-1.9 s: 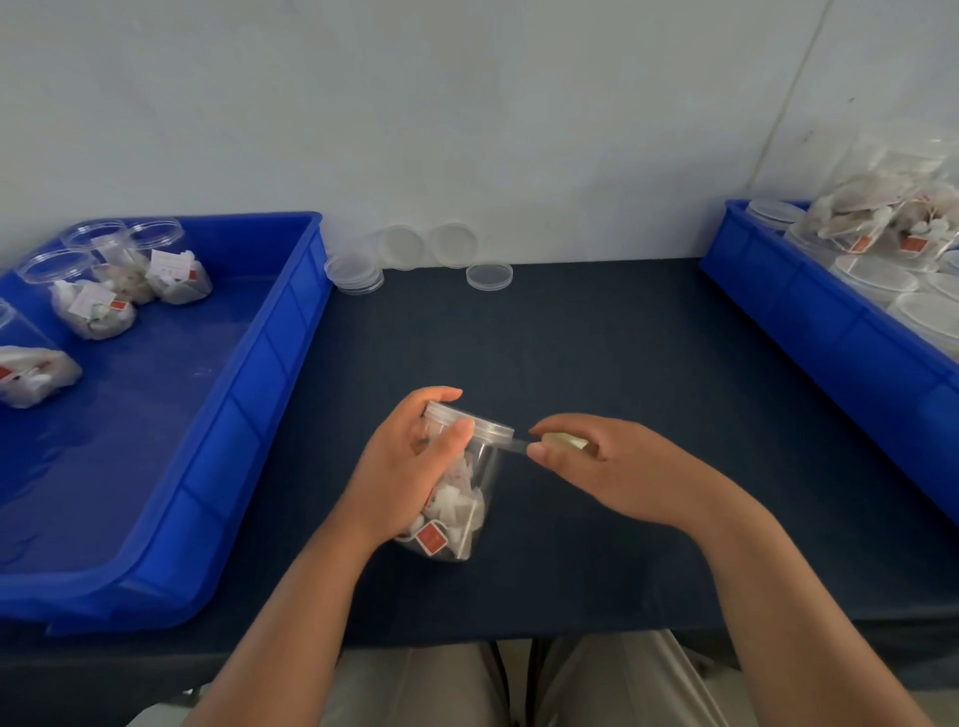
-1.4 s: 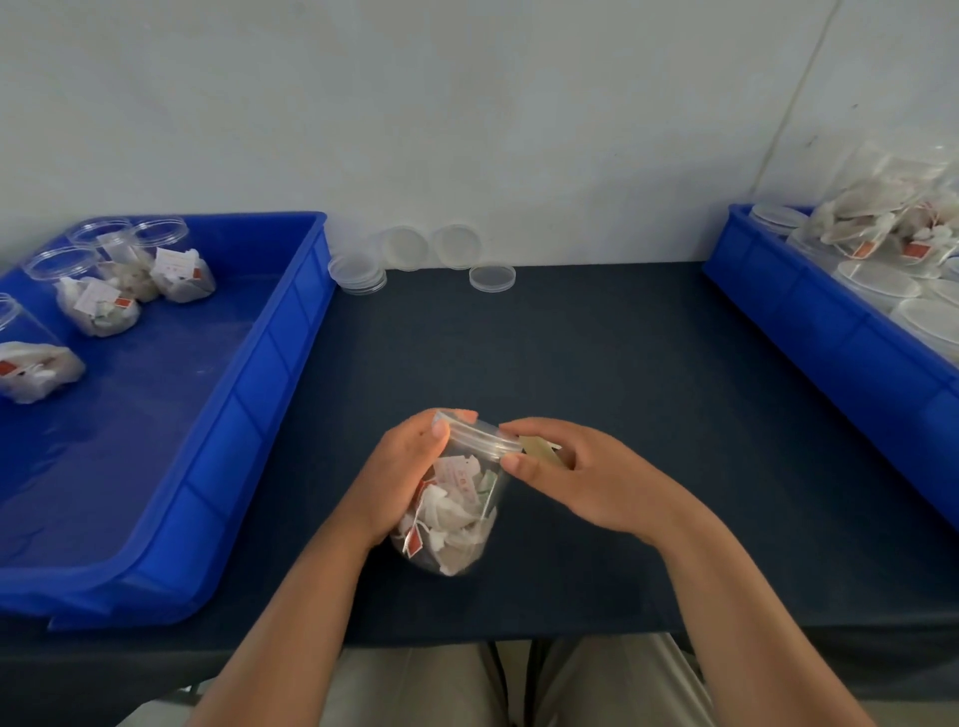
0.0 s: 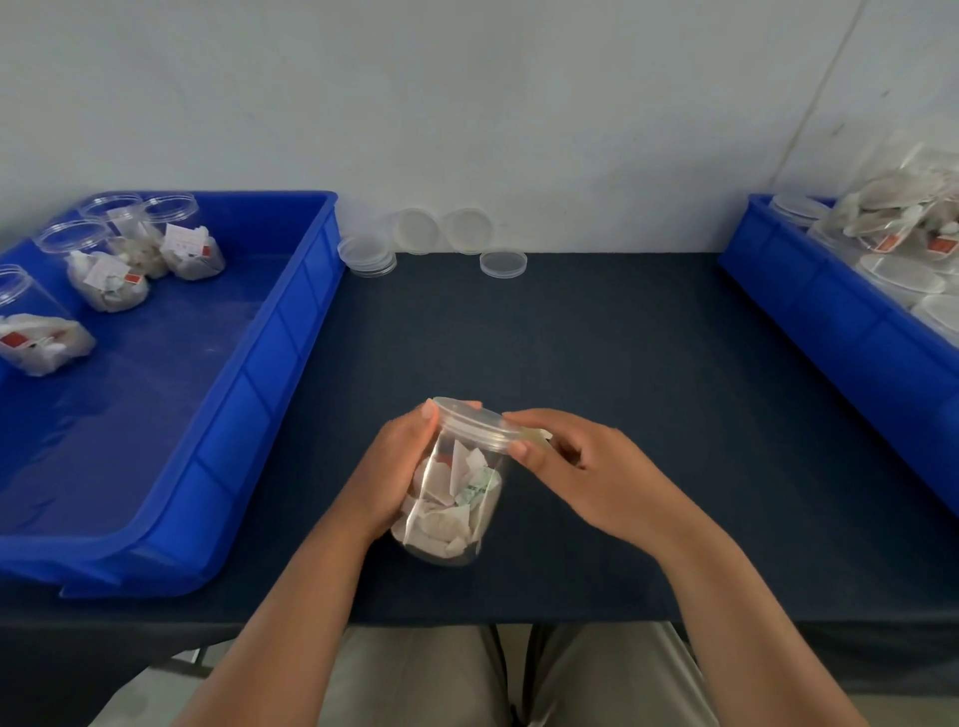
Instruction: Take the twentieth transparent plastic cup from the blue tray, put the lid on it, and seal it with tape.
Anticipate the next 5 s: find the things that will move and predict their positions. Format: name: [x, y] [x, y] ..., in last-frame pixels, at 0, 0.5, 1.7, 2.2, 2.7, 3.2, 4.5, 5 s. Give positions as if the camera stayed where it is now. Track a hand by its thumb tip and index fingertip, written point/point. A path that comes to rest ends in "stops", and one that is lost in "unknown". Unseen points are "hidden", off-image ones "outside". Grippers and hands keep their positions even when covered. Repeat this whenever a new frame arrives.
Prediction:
clear lidded plastic cup of tea bags: [457, 483] [460, 470] [448, 470] [466, 454] [460, 459] [466, 459] [468, 465] [474, 465]
yellowish tape roll: [542, 441] [538, 448] [529, 429] [545, 448] [560, 428] [546, 442] [553, 443] [564, 437]
left hand: [440, 401]/[476, 410] [505, 422]/[468, 421] [435, 395]/[459, 387] [504, 410]/[463, 365] [455, 384]/[475, 385] [473, 400]/[469, 367] [515, 450]/[483, 383] [530, 446]/[475, 390]
right hand: [516, 439]/[505, 413] [511, 441]/[507, 416] [494, 442]/[487, 397] [498, 461]/[511, 400] [531, 435]/[524, 385] [508, 434]/[513, 403] [528, 445]/[515, 467] [539, 435]/[526, 452]

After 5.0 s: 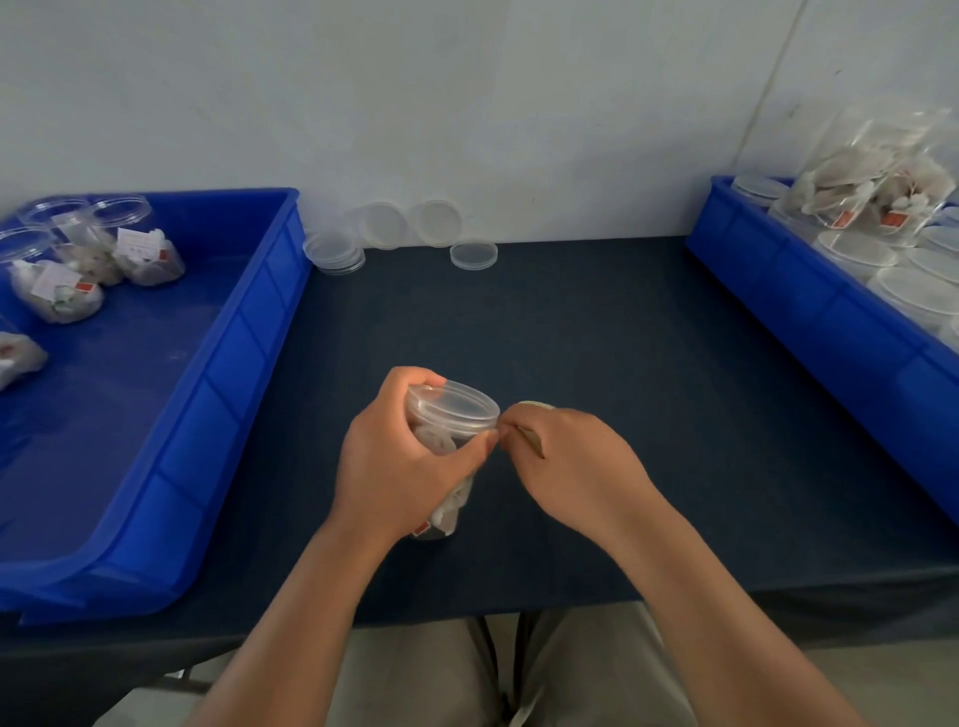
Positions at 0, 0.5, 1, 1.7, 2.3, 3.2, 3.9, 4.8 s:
clear lidded plastic cup of tea bags: [445, 460] [460, 470] [432, 443] [443, 458] [447, 452] [935, 169] [928, 191] outside
yellowish tape roll: [536, 426] [580, 422] [550, 430] stops
left hand: [500, 437]/[444, 384] [501, 444]/[450, 386] [455, 407]/[417, 370] [445, 396]/[435, 379] [403, 383]/[432, 370] [393, 422]/[421, 406] [427, 427]/[452, 438] [397, 389]/[423, 439]
right hand: [512, 425]/[500, 443] [523, 423]/[523, 434] [485, 449]/[485, 439] [474, 398]/[461, 362] [474, 398]/[461, 366] [876, 158]/outside [864, 226]/outside [446, 406]/[461, 461]

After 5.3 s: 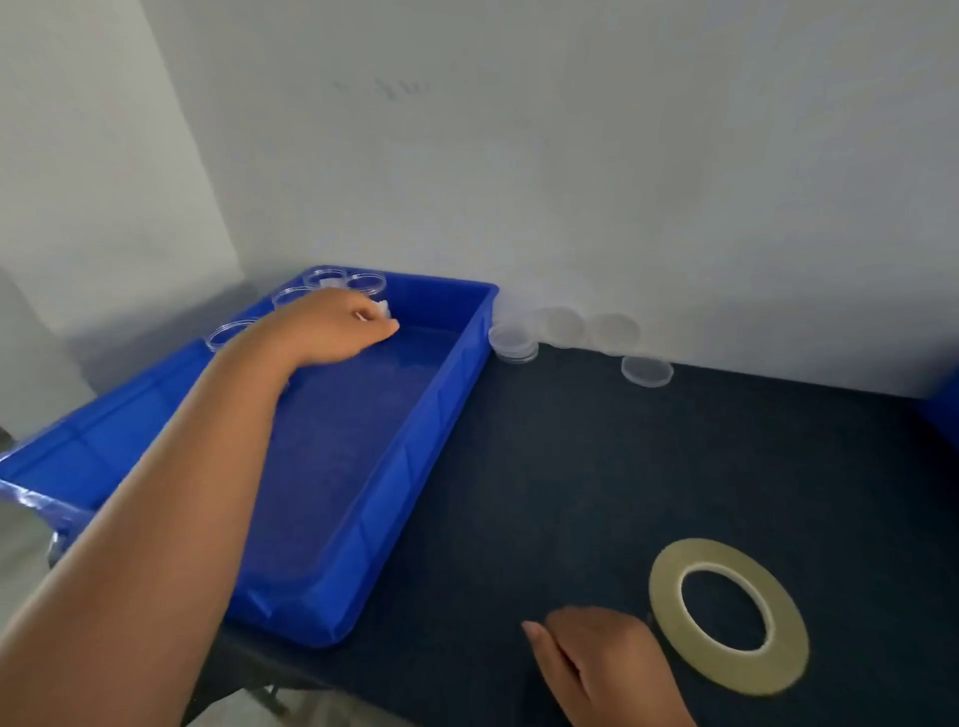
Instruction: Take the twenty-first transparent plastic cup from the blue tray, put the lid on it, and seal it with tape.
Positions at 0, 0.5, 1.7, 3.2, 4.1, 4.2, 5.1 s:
clear plastic cup of tea bags: [294, 301] [310, 321] [583, 456] [630, 532] [630, 567] [630, 570] hidden
round translucent plastic lid: [646, 370] [646, 370] [646, 370] [606, 441] [535, 451] [571, 469] hidden
left hand: [394, 321]/[377, 347] [320, 336]/[307, 310] [574, 469]/[576, 472] [627, 454]/[619, 427] [562, 440]/[544, 470] [609, 478]/[591, 437] [712, 625]/[652, 509]
right hand: [531, 620]/[577, 667] [539, 647]/[558, 654] [551, 587]/[636, 511] [560, 602]/[614, 522] [562, 598]/[629, 517] [562, 598]/[629, 516] [563, 582]/[597, 533]

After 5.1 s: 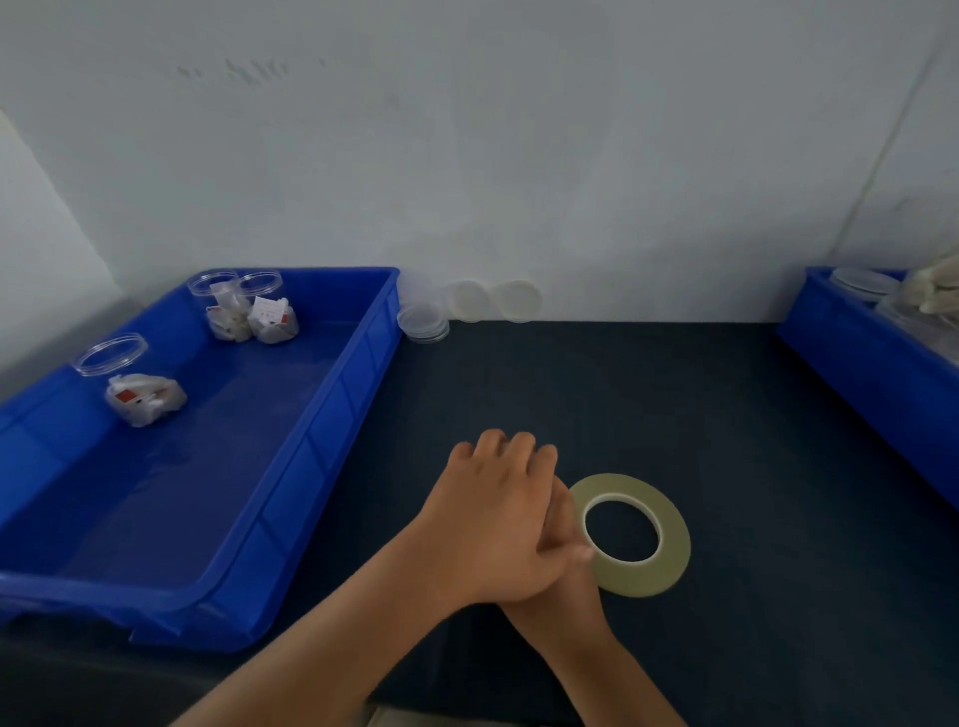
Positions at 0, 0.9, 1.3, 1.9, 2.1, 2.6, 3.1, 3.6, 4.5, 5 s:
yellowish tape roll: [623, 534] [623, 534] [623, 534] [623, 534] [623, 534] [619, 519] [610, 500] [580, 535] [590, 509] [585, 508]
clear plastic cup of tea bags: hidden hidden hidden [518, 513] [500, 515] [495, 502] [495, 502] [495, 502] [508, 509] [505, 508]
round translucent plastic lid: hidden [530, 499] [499, 491] [516, 490] [498, 483] [498, 465] [498, 465] [498, 465] [520, 458] [517, 456]
left hand: [593, 543]/[544, 455] [562, 500]/[572, 412] [563, 496]/[502, 408] [551, 507]/[545, 419] [540, 504]/[535, 415] [560, 494]/[552, 413] [606, 530]/[588, 467] [567, 552]/[560, 532] [529, 472]/[493, 411] [541, 474]/[494, 415]
right hand: [473, 538]/[499, 486] [457, 560]/[479, 494] unknown

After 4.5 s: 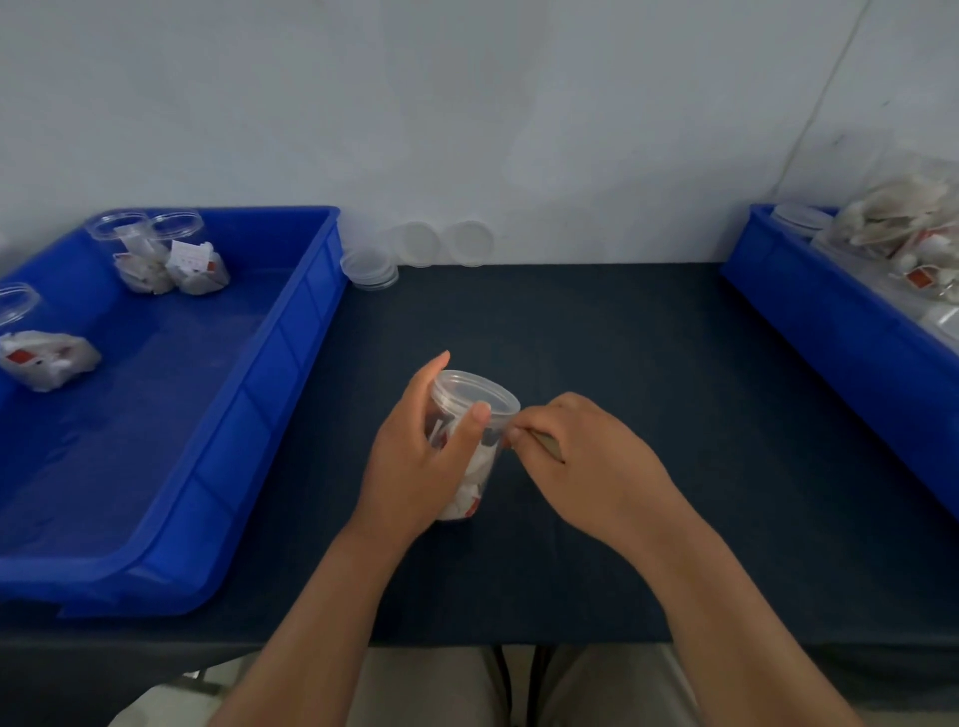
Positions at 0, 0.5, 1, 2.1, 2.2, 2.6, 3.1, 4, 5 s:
yellowish tape roll: [547, 444] [542, 443] [551, 434] [529, 458] [524, 462] [509, 450] [516, 445] [500, 448] [512, 430]
clear plastic cup of tea bags: [465, 447] [461, 446] [444, 461] [442, 480] [436, 477] [418, 501] [428, 494] [419, 490] [417, 474]
round translucent plastic lid: [475, 396] [472, 394] [453, 404] [453, 420] [449, 419] [439, 437] [442, 436] [432, 427] [439, 416]
left hand: [485, 410]/[446, 352] [497, 411]/[448, 356] [455, 409]/[447, 367] [473, 428]/[437, 383] [458, 421]/[433, 383] [413, 415]/[444, 433] [456, 442]/[419, 395] [409, 420]/[435, 411] [423, 392]/[438, 384]
right hand: [515, 424]/[498, 438] [515, 439]/[495, 422] [540, 428]/[535, 420] [519, 470]/[516, 415] [523, 467]/[512, 418] [490, 456]/[472, 408] [487, 464]/[470, 428] [477, 452]/[459, 412] [502, 442]/[487, 405]

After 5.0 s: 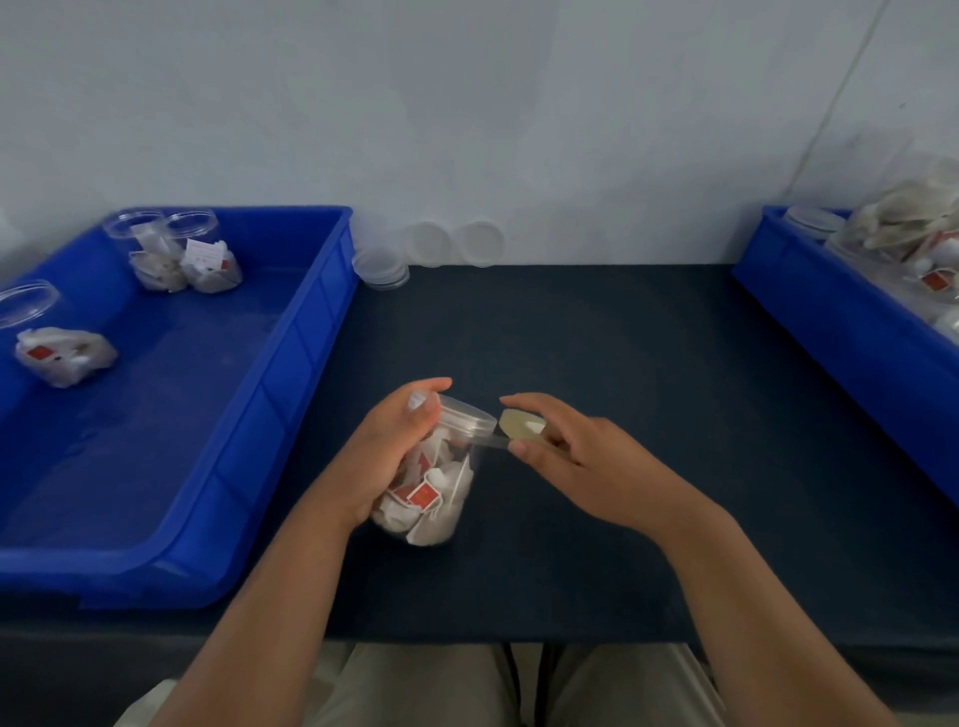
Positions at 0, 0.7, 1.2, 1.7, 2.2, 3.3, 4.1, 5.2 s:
yellowish tape roll: [529, 429] [541, 448] [544, 456] [533, 458] [597, 470] [599, 460] [603, 468] [603, 468]
clear plastic cup of tea bags: [436, 471] [444, 482] [453, 475] [437, 484] [446, 472] [474, 480] [475, 491] [493, 498]
round translucent plastic lid: [457, 414] [463, 423] [468, 420] [452, 425] [461, 428] [472, 422] [475, 427] [495, 446]
left hand: [440, 390]/[453, 382] [497, 441]/[463, 391] [512, 429]/[462, 382] [472, 445]/[453, 387] [508, 467]/[453, 387] [497, 448]/[466, 386] [486, 432]/[464, 409] [440, 421]/[466, 386]
right hand: [518, 441]/[503, 404] [504, 451]/[494, 416] [517, 462]/[514, 423] [512, 452]/[495, 467] [528, 439]/[515, 446] [546, 487]/[568, 493] [527, 428]/[503, 398] [457, 510]/[500, 422]

